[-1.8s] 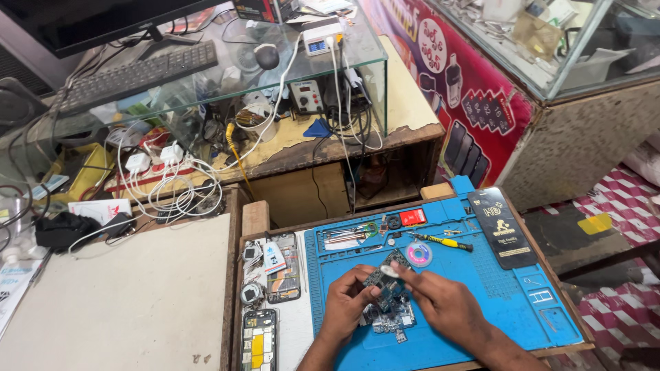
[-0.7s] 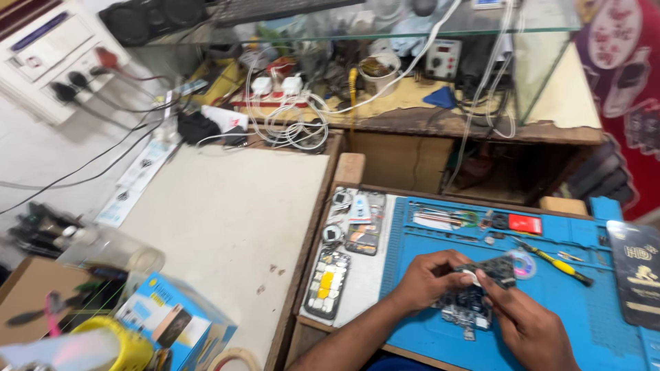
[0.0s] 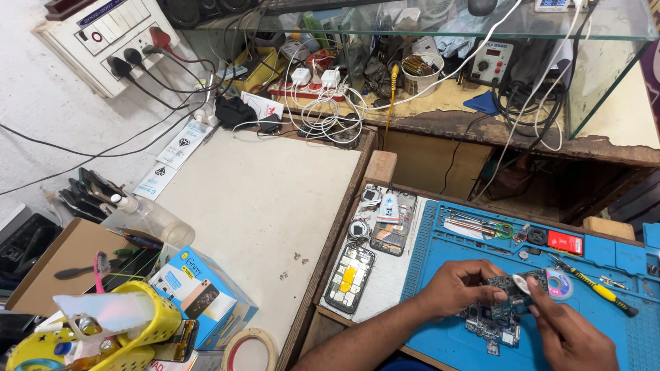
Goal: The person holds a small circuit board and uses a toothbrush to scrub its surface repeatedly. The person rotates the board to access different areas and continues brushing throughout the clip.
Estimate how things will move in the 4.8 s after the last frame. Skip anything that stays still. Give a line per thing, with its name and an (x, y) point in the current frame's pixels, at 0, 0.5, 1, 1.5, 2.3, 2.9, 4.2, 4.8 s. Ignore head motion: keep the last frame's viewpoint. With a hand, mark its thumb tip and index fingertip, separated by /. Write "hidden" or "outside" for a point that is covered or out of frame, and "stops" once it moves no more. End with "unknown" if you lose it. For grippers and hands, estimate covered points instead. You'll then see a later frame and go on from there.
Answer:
dark green circuit board: (511, 292) (527, 288) (527, 290) (523, 294) (523, 294) (524, 295) (523, 297) (532, 298)
white and green toothbrush: (523, 284) (510, 290) (522, 287) (544, 282) (543, 284) (542, 285) (547, 283) (541, 285)
left hand: (500, 295)/(497, 293) (504, 289)/(503, 288) (507, 290)/(503, 287) (510, 290)/(506, 290) (512, 294)/(507, 294) (513, 295)/(509, 294) (516, 298)/(514, 295) (521, 302)/(512, 299)
right hand: (535, 320)/(529, 281) (528, 326)/(523, 286) (540, 324)/(539, 282) (558, 317)/(561, 275) (556, 319)/(556, 277) (552, 319)/(555, 277) (561, 318)/(564, 277) (551, 321)/(556, 279)

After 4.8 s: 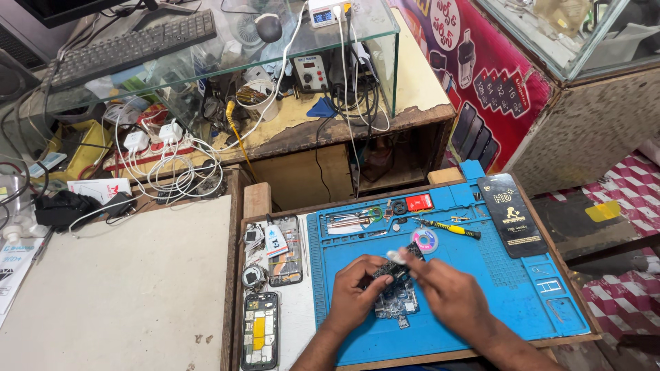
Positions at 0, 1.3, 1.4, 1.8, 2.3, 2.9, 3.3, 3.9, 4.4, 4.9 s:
dark green circuit board: (396, 270) (390, 272) (386, 273) (390, 272) (387, 268) (388, 267) (390, 262) (379, 250) (384, 252) (385, 257)
white and green toothbrush: (396, 257) (379, 268) (382, 264) (389, 260) (393, 258) (385, 262) (383, 265) (401, 245) stops
left hand: (391, 278)/(385, 279) (388, 281)/(382, 281) (388, 279)/(379, 282) (387, 277)/(377, 280) (381, 272)/(374, 275) (383, 274)/(374, 277) (375, 263)/(372, 269) (364, 257)/(362, 265) stops
right hand: (415, 282)/(401, 248) (401, 284)/(386, 255) (405, 282)/(389, 252) (408, 283)/(395, 251) (415, 281)/(401, 248) (408, 282)/(393, 251) (403, 284)/(389, 253) (420, 268)/(407, 239) stops

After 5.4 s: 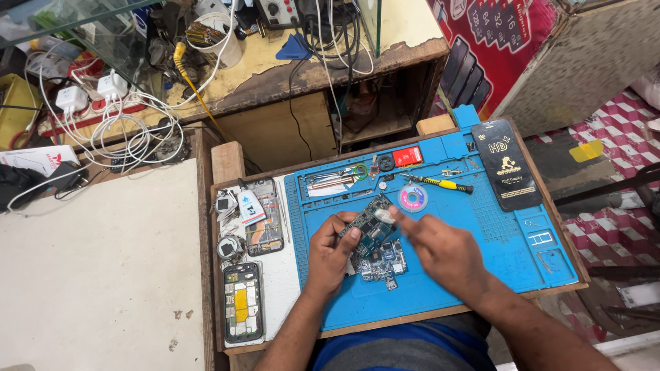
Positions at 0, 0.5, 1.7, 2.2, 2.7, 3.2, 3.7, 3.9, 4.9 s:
white and green toothbrush: (385, 216) (370, 231) (372, 232) (372, 231) (395, 205) (405, 199) (370, 230) (383, 213) (372, 227)
left hand: (356, 229)/(348, 240) (368, 240)/(357, 243) (375, 245)/(369, 240) (374, 242)/(372, 238) (370, 239)/(367, 241) (368, 235)/(364, 235) (367, 236)/(362, 235) (363, 235)/(359, 232) (368, 240)/(362, 233)
right hand: (407, 239)/(389, 209) (395, 251)/(377, 222) (394, 247)/(378, 218) (396, 249)/(380, 218) (410, 232)/(400, 201) (422, 220)/(408, 211) (392, 247)/(378, 218) (402, 234)/(390, 206) (397, 245)/(381, 215)

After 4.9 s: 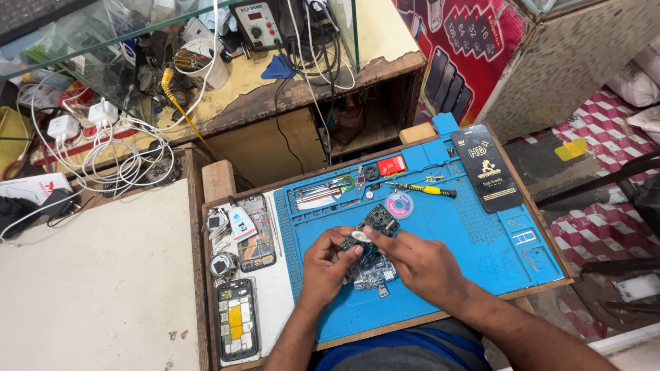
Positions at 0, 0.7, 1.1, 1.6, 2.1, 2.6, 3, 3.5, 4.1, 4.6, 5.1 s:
dark green circuit board: (371, 233) (367, 234) (364, 246) (371, 251) (374, 260) (372, 263) (371, 261) (376, 258) (374, 248) (361, 236) (359, 234)
white and green toothbrush: (361, 236) (404, 193) (413, 201) (393, 212) (384, 221) (381, 226) (385, 223) (391, 218) (398, 209) stops
left hand: (359, 249)/(353, 243) (353, 245)/(348, 246) (348, 241)/(347, 241) (358, 247)/(357, 245) (369, 257)/(362, 257) (370, 260)/(364, 258) (372, 260)/(363, 258) (370, 258)/(368, 253) (356, 247)/(357, 246) (339, 236)/(340, 235) (340, 238)/(339, 235)
right hand: (387, 253)/(368, 224) (417, 217)/(410, 186) (410, 228)/(389, 210) (395, 244)/(384, 224) (386, 253)/(381, 235) (386, 254)/(383, 240) (390, 250)/(385, 237) (392, 244)/(387, 230) (402, 236)/(392, 221) (408, 234)/(390, 216) (396, 238)/(388, 220)

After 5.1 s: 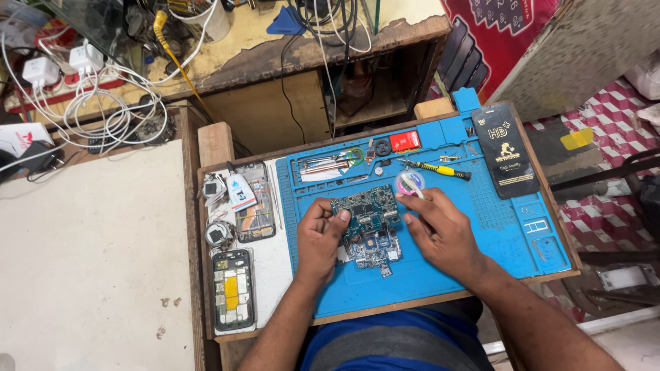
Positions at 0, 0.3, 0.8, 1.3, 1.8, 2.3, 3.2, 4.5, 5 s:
dark green circuit board: (367, 210) (367, 213) (366, 217) (368, 215) (368, 210) (368, 211) (373, 220) (378, 205) (382, 202)
white and green toothbrush: (410, 184) (406, 199) (405, 204) (407, 206) (413, 198) (416, 194) (415, 198) (420, 163) (373, 203)
left hand: (347, 212)/(346, 209) (350, 215)/(350, 210) (349, 216)/(350, 212) (351, 217)/(351, 210) (352, 216)/(351, 208) (351, 216)/(351, 207) (360, 220)/(364, 201) (361, 215)/(375, 224) (368, 221)/(380, 228)
right hand: (406, 217)/(401, 197) (394, 230)/(394, 213) (390, 241)/(393, 219) (393, 233)/(397, 223) (396, 227)/(398, 213) (395, 230)/(400, 210) (399, 232)/(403, 215) (419, 200)/(417, 167) (400, 224)/(381, 200)

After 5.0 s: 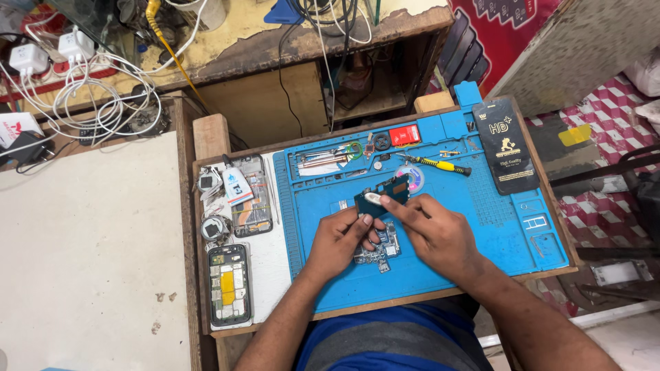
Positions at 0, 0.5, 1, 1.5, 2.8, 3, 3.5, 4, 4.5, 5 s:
dark green circuit board: (383, 198) (382, 197) (380, 195) (375, 193) (360, 183) (359, 183) (376, 195) (345, 174) (352, 176) (374, 196)
white and green toothbrush: (374, 199) (369, 204) (377, 195) (392, 182) (388, 186) (401, 179) (405, 174) (390, 183) (380, 197) (400, 205)
left hand: (369, 217)/(380, 224) (367, 217)/(380, 224) (369, 216)/(380, 224) (365, 213)/(377, 223) (353, 210)/(369, 219) (354, 209)/(369, 221) (364, 217)/(373, 230) (333, 200)/(349, 210) (351, 206)/(359, 208) (364, 217)/(371, 213)
right hand: (401, 221)/(383, 196) (395, 227)/(378, 203) (403, 221)/(386, 193) (415, 209)/(401, 181) (410, 212)/(398, 187) (420, 207)/(410, 177) (423, 203)/(414, 175) (411, 210)/(398, 183) (405, 221)/(390, 195) (402, 216)/(402, 183)

